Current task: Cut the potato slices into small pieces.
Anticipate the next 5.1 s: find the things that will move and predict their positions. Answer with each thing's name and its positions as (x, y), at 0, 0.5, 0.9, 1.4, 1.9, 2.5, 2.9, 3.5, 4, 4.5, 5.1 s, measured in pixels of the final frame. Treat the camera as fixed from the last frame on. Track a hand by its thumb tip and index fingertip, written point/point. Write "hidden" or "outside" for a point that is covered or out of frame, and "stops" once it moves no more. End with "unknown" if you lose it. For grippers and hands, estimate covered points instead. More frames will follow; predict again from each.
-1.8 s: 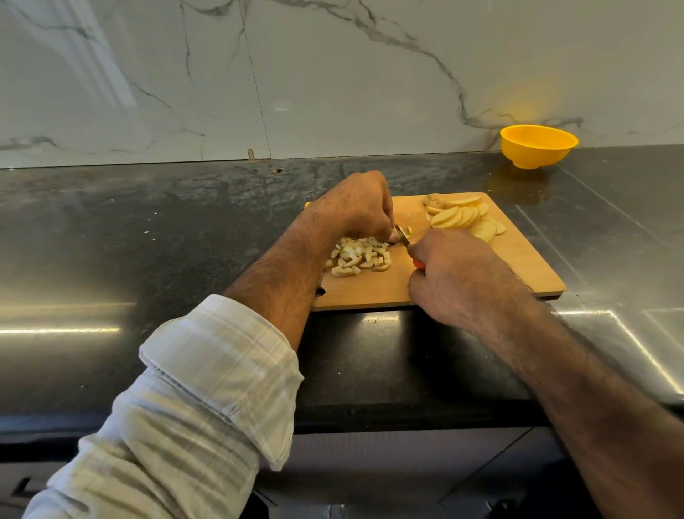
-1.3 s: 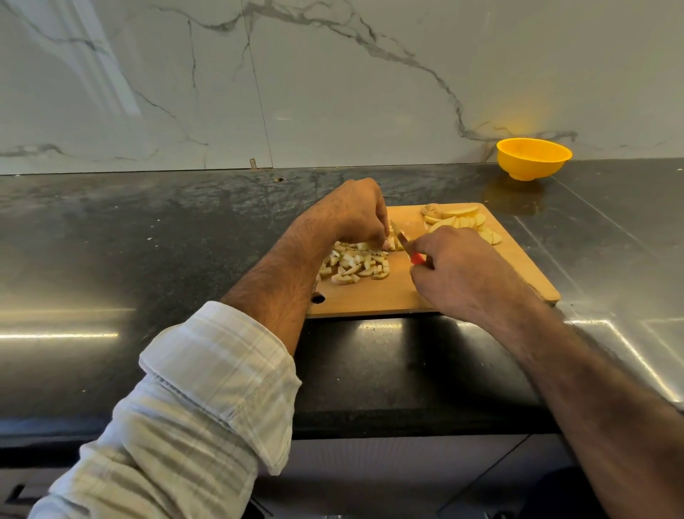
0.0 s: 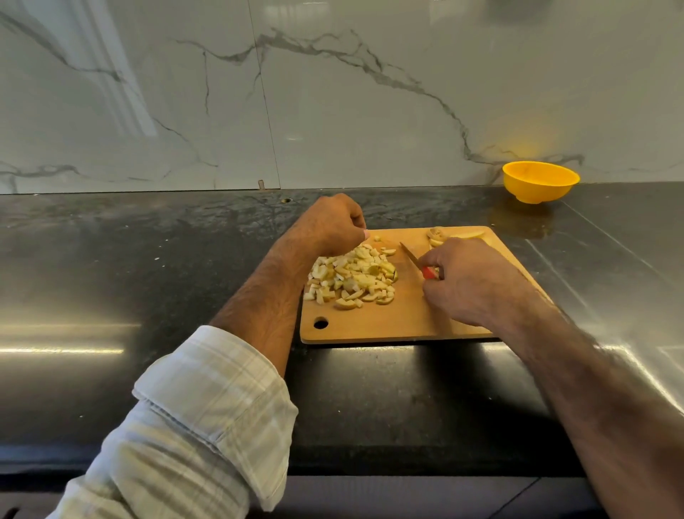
small knife with red handle: (426, 271) (407, 255) (417, 259) (463, 223) (478, 215) (449, 236) (461, 291) (442, 271) (434, 276) (428, 271) (425, 267)
small thin potato slice: hidden hidden hidden (447, 251) (450, 249) (390, 210) (398, 215) (407, 253) stops
left hand: (365, 229)/(363, 229) (356, 223)/(349, 226) (361, 217)/(360, 221) (426, 250)/(418, 238) (460, 271)/(455, 236) (401, 224)/(390, 202) (402, 226)/(389, 198) (407, 251)/(408, 243) (403, 251)/(405, 244) (397, 253)/(401, 247) (394, 252)/(396, 246)
right hand: (423, 279)/(413, 255) (408, 254)/(397, 238) (413, 261)/(403, 242) (462, 224)/(459, 210) (476, 212)/(479, 200) (450, 239)/(444, 228) (459, 298)/(455, 279) (435, 276)/(435, 258) (428, 282)/(422, 263) (423, 279)/(420, 266) (420, 275)/(416, 260)

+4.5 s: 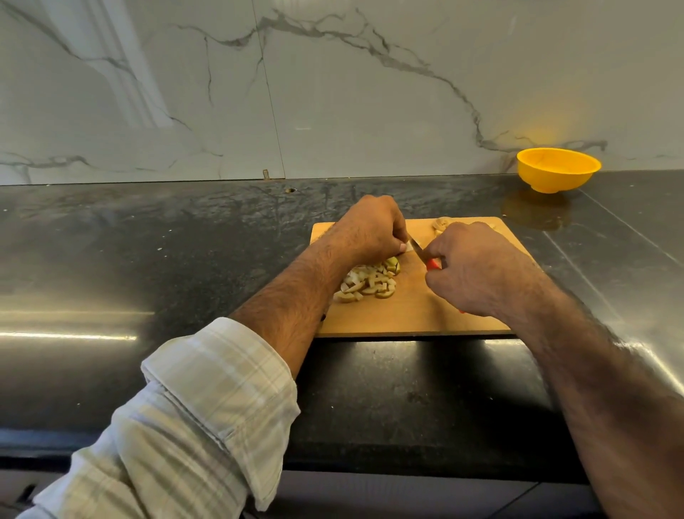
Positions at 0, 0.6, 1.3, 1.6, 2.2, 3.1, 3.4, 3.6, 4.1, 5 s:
small knife with red handle: (432, 263) (429, 259) (422, 258) (418, 269) (442, 250) (445, 257) (437, 258) (434, 258) (426, 268) (416, 260)
left hand: (401, 244)/(405, 238) (397, 244)/(400, 237) (390, 242)/(391, 238) (390, 244)/(394, 243) (406, 246)/(405, 229) (396, 237)/(401, 229) (396, 240)/(404, 237) (395, 238)/(403, 236) (401, 240)/(405, 240) (390, 242)/(396, 239)
right hand: (426, 272)/(424, 258) (422, 268)/(419, 251) (416, 268)/(413, 256) (412, 278)/(409, 261) (438, 255)/(432, 233) (439, 264)/(434, 244) (433, 263)/(427, 246) (429, 264)/(422, 245) (423, 277)/(418, 258) (413, 263)/(412, 260)

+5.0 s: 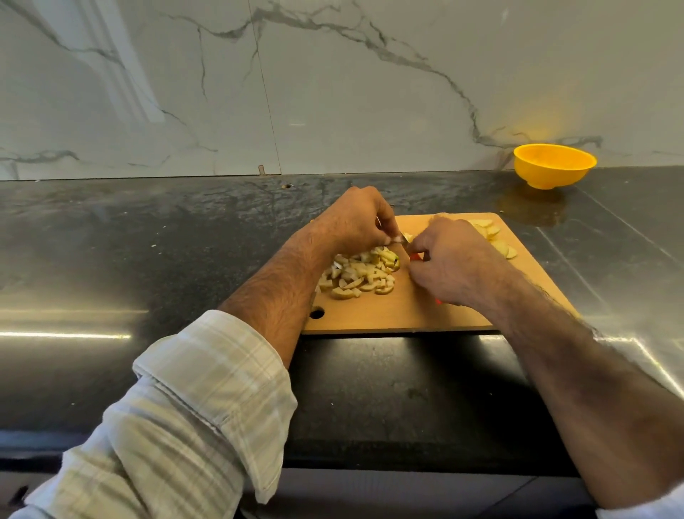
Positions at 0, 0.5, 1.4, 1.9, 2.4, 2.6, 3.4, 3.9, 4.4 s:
small knife with red handle: (415, 257) (414, 262) (426, 255) (469, 219) (500, 200) (494, 198) (487, 272) (477, 245) (463, 283)
round thick potato slice: hidden hidden hidden (452, 240) (456, 233) (451, 236) (420, 227) (421, 248) (428, 256)
left hand: (388, 239)/(395, 236) (385, 234)/(388, 234) (368, 198)/(360, 201) (417, 224)/(408, 222) (460, 252)/(459, 208) (447, 241)/(442, 223) (410, 221)/(407, 207) (425, 247)/(417, 237) (429, 257)/(423, 247)
right hand: (412, 260)/(411, 257) (413, 266)/(407, 260) (422, 257)/(410, 237) (472, 220)/(463, 213) (504, 200)/(500, 199) (496, 199)/(493, 198) (483, 287)/(477, 261) (471, 257)/(466, 240) (459, 287)/(456, 257)

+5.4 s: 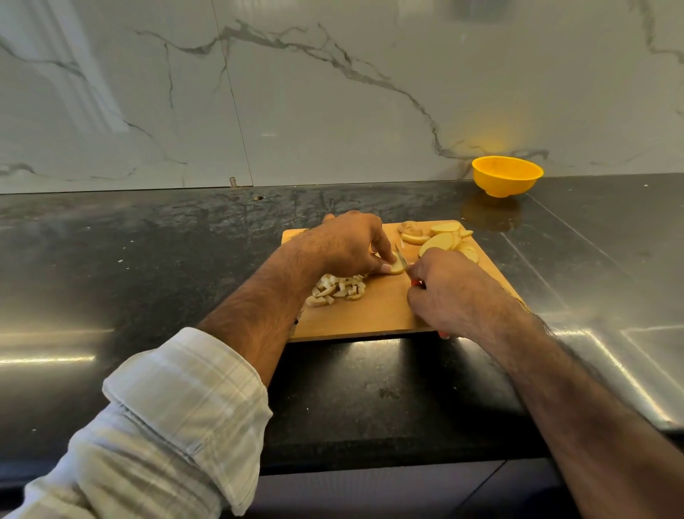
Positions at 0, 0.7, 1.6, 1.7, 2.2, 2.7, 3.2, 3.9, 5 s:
small knife with red handle: (416, 281) (413, 281) (410, 286) (410, 285) (391, 283) (398, 287) (394, 275) (423, 286) (423, 270)
left hand: (390, 262)/(392, 257) (390, 264)/(390, 257) (383, 266)/(383, 261) (380, 265)/(381, 260) (379, 263)/(380, 260) (374, 262)/(379, 256) (376, 262)/(379, 257) (389, 266)/(401, 246) (374, 246)/(384, 245)
right hand: (408, 289)/(405, 269) (409, 287)/(408, 283) (404, 294)/(402, 284) (401, 287)/(401, 278) (384, 291)/(387, 278) (388, 289)/(386, 276) (390, 276)/(388, 268) (413, 287)/(411, 270) (415, 268)/(418, 247)

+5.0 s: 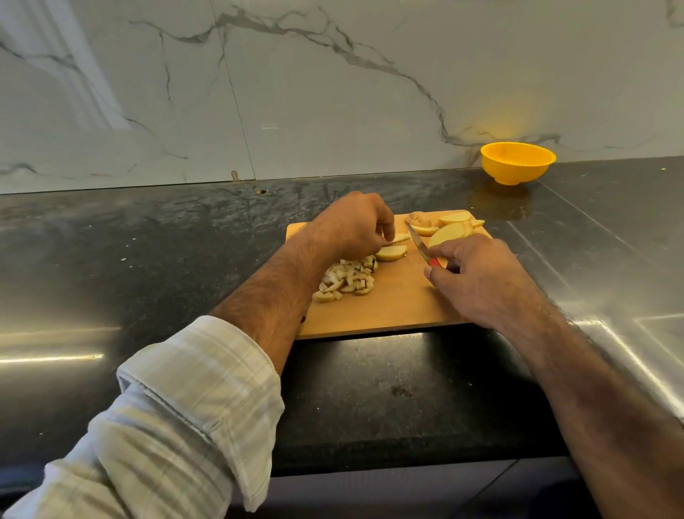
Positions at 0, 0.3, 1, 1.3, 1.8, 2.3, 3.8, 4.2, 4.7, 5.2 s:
small knife with red handle: (434, 262) (437, 263) (435, 265) (430, 266) (420, 258) (421, 257) (414, 252) (410, 259) (412, 254) (412, 263)
left hand: (382, 238)/(392, 237) (394, 255)/(393, 231) (402, 247)/(395, 235) (397, 246)/(393, 238) (393, 245)/(392, 235) (390, 248)/(390, 238) (383, 249)/(383, 245) (386, 247)/(381, 236) (364, 233)/(364, 234) (386, 243)/(380, 240)
right hand: (425, 260)/(428, 239) (429, 263)/(430, 243) (428, 263)/(425, 246) (426, 264)/(419, 243) (421, 266)/(412, 258) (423, 261)/(417, 257) (409, 255)/(405, 249) (405, 265)/(402, 256) (407, 254)/(403, 239) (406, 266)/(403, 255)

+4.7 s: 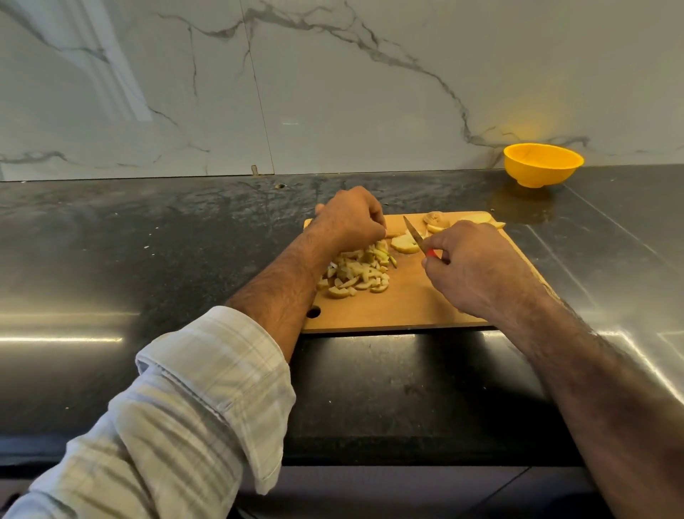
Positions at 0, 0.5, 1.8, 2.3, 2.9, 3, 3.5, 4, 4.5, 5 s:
small knife with red handle: (430, 254) (429, 262) (415, 252) (419, 260) (419, 268) (420, 264) (442, 252) (431, 257) (427, 271) (443, 251)
round thick potato slice: (406, 243) (412, 241) (404, 240) (408, 241) (409, 240) (410, 240) (407, 242) (400, 246) (397, 256) hidden
left hand: (380, 230)/(381, 232) (402, 241)/(396, 239) (385, 240)/(391, 241) (385, 238)/(386, 238) (400, 242)/(388, 238) (404, 244)/(390, 238) (383, 220)/(374, 220) (353, 198)/(330, 221) (376, 215)/(355, 223) (402, 250)/(403, 246)
right hand: (424, 253)/(421, 238) (422, 265)/(419, 255) (409, 257)/(408, 251) (414, 264)/(412, 252) (406, 256)/(408, 242) (405, 256)/(407, 242) (436, 256)/(434, 238) (426, 259)/(421, 241) (419, 273)/(419, 256) (434, 254)/(436, 236)

